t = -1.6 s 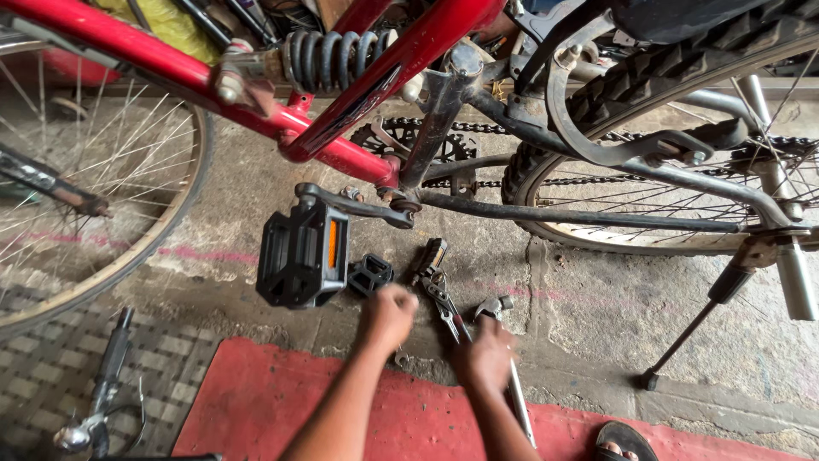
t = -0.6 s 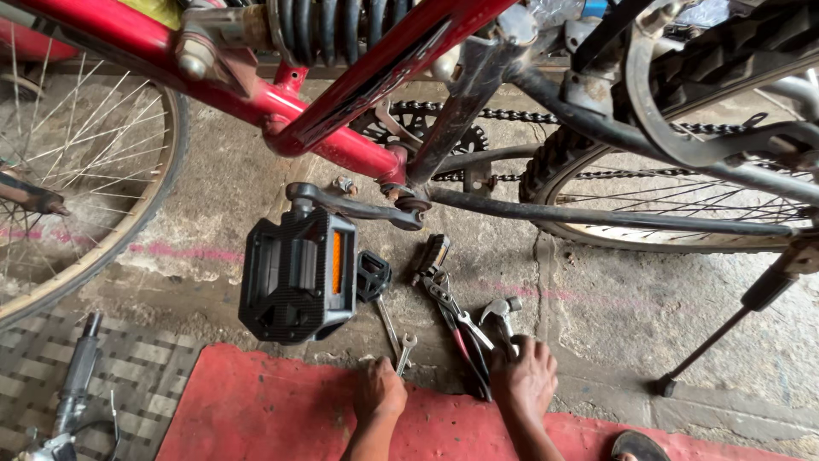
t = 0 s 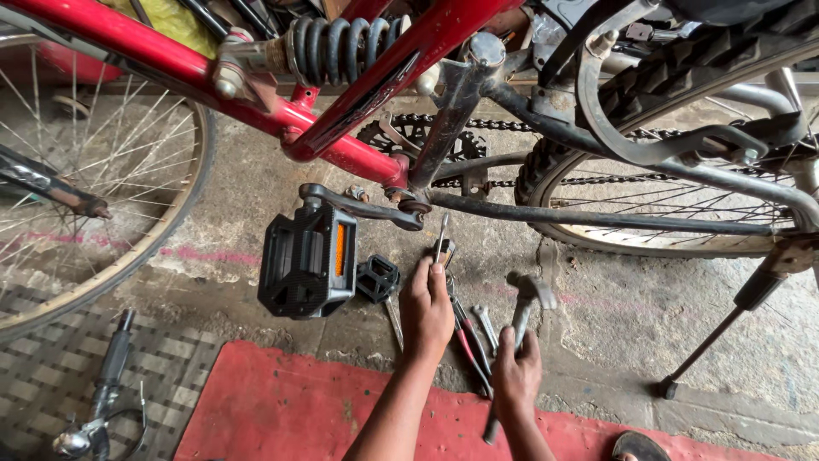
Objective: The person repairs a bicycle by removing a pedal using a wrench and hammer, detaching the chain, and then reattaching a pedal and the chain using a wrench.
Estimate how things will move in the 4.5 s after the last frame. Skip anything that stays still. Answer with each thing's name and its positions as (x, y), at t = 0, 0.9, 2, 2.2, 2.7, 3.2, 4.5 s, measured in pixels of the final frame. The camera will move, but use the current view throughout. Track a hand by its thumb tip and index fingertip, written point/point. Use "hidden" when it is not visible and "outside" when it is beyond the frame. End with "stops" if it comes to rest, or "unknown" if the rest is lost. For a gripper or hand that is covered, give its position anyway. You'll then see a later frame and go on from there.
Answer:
steel claw hammer: (516, 343) (470, 325) (451, 323) (450, 319) (476, 327) (496, 334) (496, 334)
small silver open-ended wrench: (442, 243) (427, 238) (424, 235) (419, 230) (413, 291) (409, 314) (382, 323)
crank arm with black pedal and orange reflector: (310, 256) (310, 256) (310, 256) (310, 256) (310, 256) (310, 256) (336, 247)
left hand: (437, 263)/(442, 259) (423, 253)/(423, 264) (421, 253)/(425, 251) (416, 250)/(420, 254) (410, 304)/(409, 307) (413, 317)/(411, 321) (265, 199)/(330, 197)
right hand: (505, 332)/(503, 344) (488, 292)/(477, 289) (456, 286)/(438, 278) (457, 287)/(439, 273) (460, 255)/(468, 244) (433, 208)/(406, 209) (488, 227)/(463, 226)

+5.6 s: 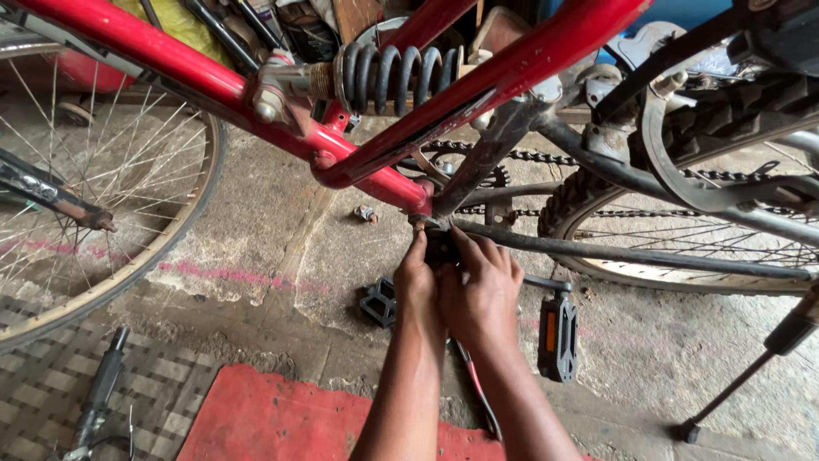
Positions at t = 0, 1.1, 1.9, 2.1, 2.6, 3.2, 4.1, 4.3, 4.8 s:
pliers with red and black handles: (473, 374) (442, 352) (376, 333) (392, 341) (394, 269) (361, 260) (351, 250) stops
left hand: (416, 231)/(440, 228) (400, 307)/(405, 326) (377, 313)/(381, 317) (400, 309)/(413, 312) (400, 272)/(388, 271) (382, 268)/(380, 260) (385, 245)/(381, 248) (372, 246)/(387, 245) (370, 249)/(382, 244)
right hand: (449, 263)/(457, 223) (444, 368)/(452, 351) (400, 370)/(401, 353) (365, 383)/(373, 347) (316, 302)/(336, 284) (318, 280)/(342, 269) (321, 268)/(329, 260) (321, 254)/(317, 252) (321, 260)/(317, 257)

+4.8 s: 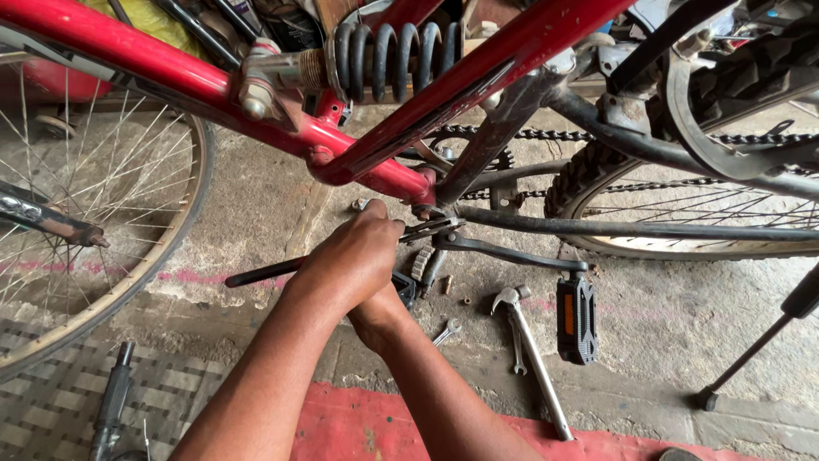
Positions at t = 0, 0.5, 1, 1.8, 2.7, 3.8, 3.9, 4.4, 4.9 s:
steel claw hammer: (534, 356) (534, 356) (534, 356) (534, 356) (534, 356) (534, 356) (534, 356) (531, 335) (518, 358)
pliers with red and black handles: (356, 250) (353, 253) (392, 264) (406, 291) (488, 360) (491, 370) stops
left hand: (376, 246)/(388, 241) (377, 244)/(390, 242) (385, 261)/(378, 266) (439, 222)/(412, 249) (442, 221)/(453, 234) (436, 239)/(458, 231) (435, 245)/(458, 236) (411, 325)/(411, 334) (423, 314)/(418, 319)
right hand: (325, 263)/(320, 259) (324, 263)/(318, 261) (341, 270)/(354, 262) (382, 298)/(415, 278) (476, 367)/(480, 360) (498, 393)/(502, 354) (502, 389)/(503, 353) (514, 340)/(524, 322) (501, 343)/(515, 346)

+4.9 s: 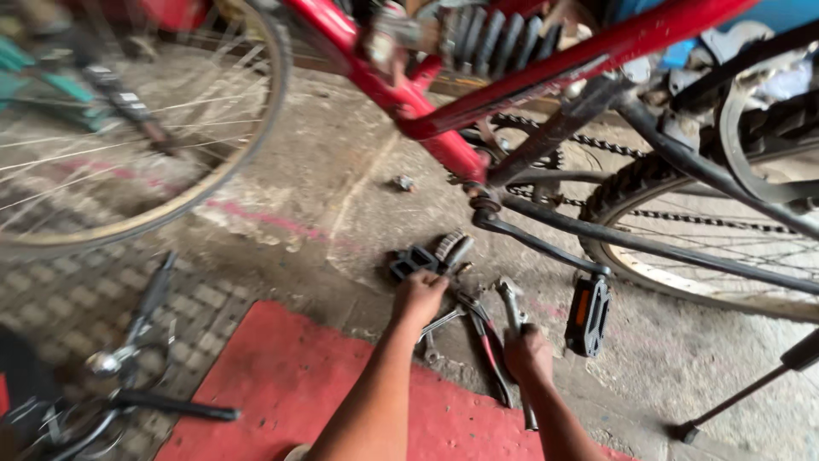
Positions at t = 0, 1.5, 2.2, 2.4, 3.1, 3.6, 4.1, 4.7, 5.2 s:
steel claw hammer: (520, 344) (659, 132) (430, 256) (414, 266) (387, 310) stops
pliers with red and black handles: (485, 338) (485, 338) (485, 338) (482, 330) (474, 302) (442, 276) (442, 244) (457, 232) (457, 228)
left hand: (444, 279)/(438, 284) (393, 269)/(394, 246) (457, 294)/(458, 301) (403, 255)/(419, 255) (381, 266)/(376, 274) (455, 252)/(455, 251) (452, 250)/(446, 242) (469, 230)/(469, 220) (468, 221)/(472, 213)
right hand: (508, 326)/(519, 334) (609, 103)/(607, 123) (422, 251)/(427, 247) (409, 268)/(416, 258) (476, 325)/(487, 307) (451, 280)/(450, 269) (461, 271)/(457, 266) (478, 242)/(477, 234) (450, 257)/(483, 241)

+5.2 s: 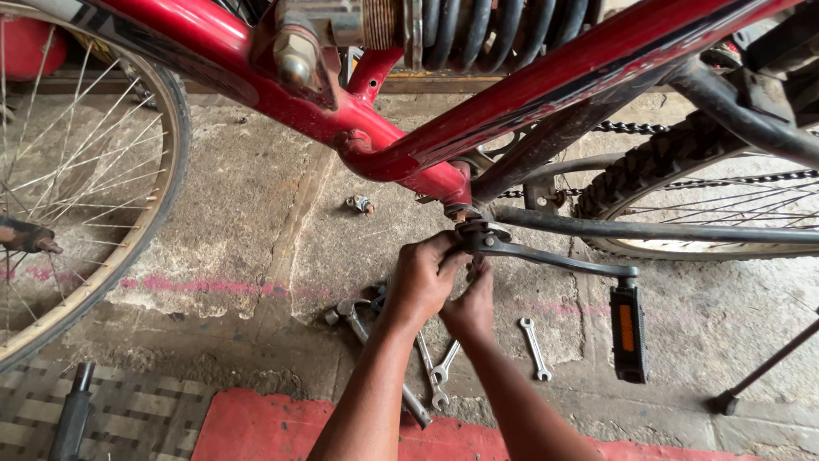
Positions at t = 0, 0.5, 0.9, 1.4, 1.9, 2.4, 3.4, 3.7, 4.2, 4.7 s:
left hand: (466, 253)/(467, 242) (463, 251)/(467, 245) (461, 248)/(467, 243) (462, 248)/(467, 243) (452, 250)/(459, 248) (460, 251)/(461, 255) (472, 251)/(483, 249) (469, 249)/(478, 241) (463, 250)/(468, 247) (467, 248)/(478, 238)
right hand: (442, 289)/(475, 260) (462, 255)/(478, 246) (447, 262)/(494, 247) (459, 261)/(477, 259) (491, 253)/(493, 251) (456, 258)/(460, 259) (466, 262)/(500, 258) (471, 252)/(475, 261) (471, 260)/(477, 265) (463, 255)/(493, 250)

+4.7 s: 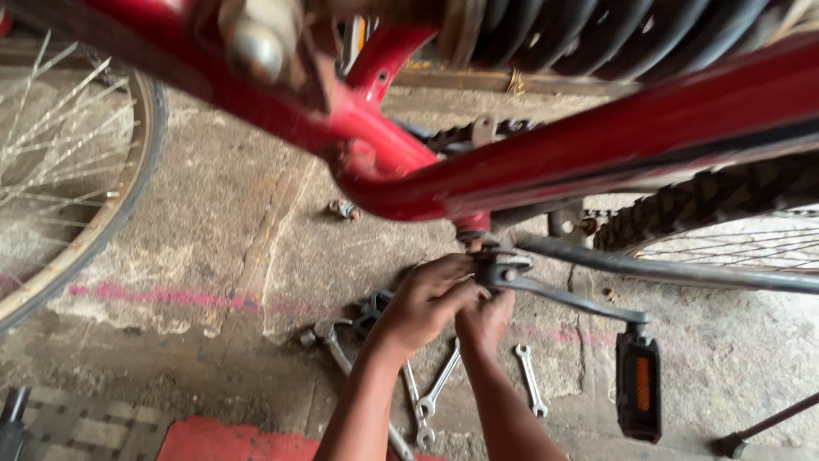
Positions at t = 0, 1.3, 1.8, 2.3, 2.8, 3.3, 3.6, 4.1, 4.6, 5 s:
pliers with red and black handles: hidden (517, 332) hidden hidden hidden (479, 351) outside hidden outside outside
left hand: (477, 285)/(489, 272) (471, 255)/(502, 251) (467, 267)/(524, 270) (467, 268)/(512, 272) (466, 261)/(519, 269) (471, 289)/(446, 327) unknown
right hand: (465, 278)/(497, 272) (508, 346)/(494, 363) (499, 357)/(493, 354) (503, 352)/(502, 360) (499, 357)/(493, 354) (471, 395)/(465, 405) (601, 393)/(524, 387) (542, 278)/(509, 304) (537, 234)/(493, 245) (538, 249)/(493, 249)

